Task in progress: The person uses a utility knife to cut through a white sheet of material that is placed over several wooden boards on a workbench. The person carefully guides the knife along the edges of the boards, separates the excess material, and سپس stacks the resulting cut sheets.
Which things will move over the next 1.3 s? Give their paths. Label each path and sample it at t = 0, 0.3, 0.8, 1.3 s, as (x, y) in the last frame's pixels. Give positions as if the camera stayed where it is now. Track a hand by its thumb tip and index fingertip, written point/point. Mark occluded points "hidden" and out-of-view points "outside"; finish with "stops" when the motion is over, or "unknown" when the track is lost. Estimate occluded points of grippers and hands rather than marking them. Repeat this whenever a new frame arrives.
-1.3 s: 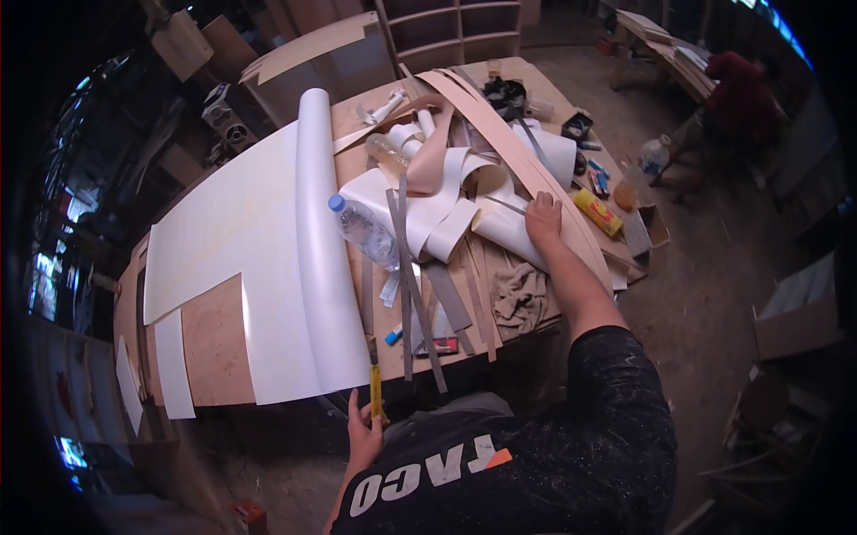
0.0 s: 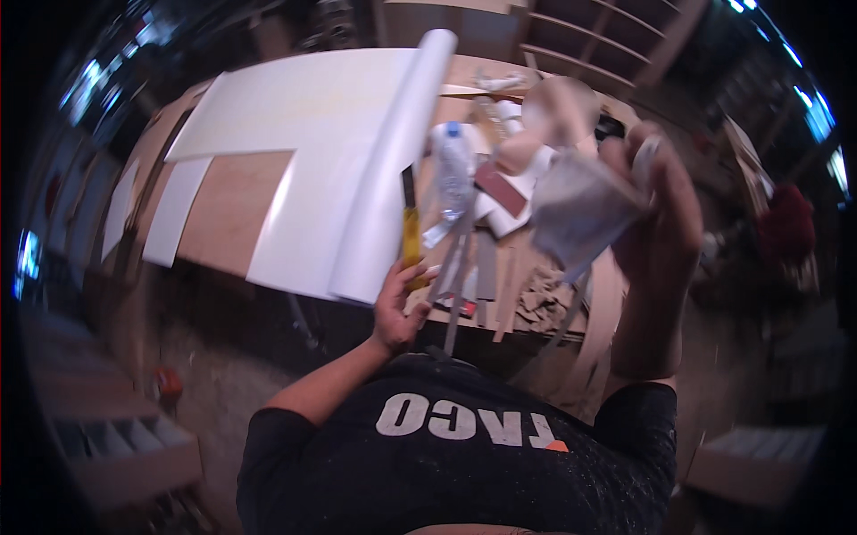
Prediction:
yellow utility knife: (411, 230) (340, 224) (196, 284) (232, 251)
grey-white cloth strip: (584, 203) (358, 276) (234, 328) (232, 329)
left hand: (427, 302)/(424, 264) (379, 300)/(370, 259) (220, 319)/(215, 297) (237, 275)/(241, 267)
right hand: (675, 164)/(640, 139) (353, 242)/(354, 198) (231, 334)/(231, 311) (231, 329)/(230, 334)

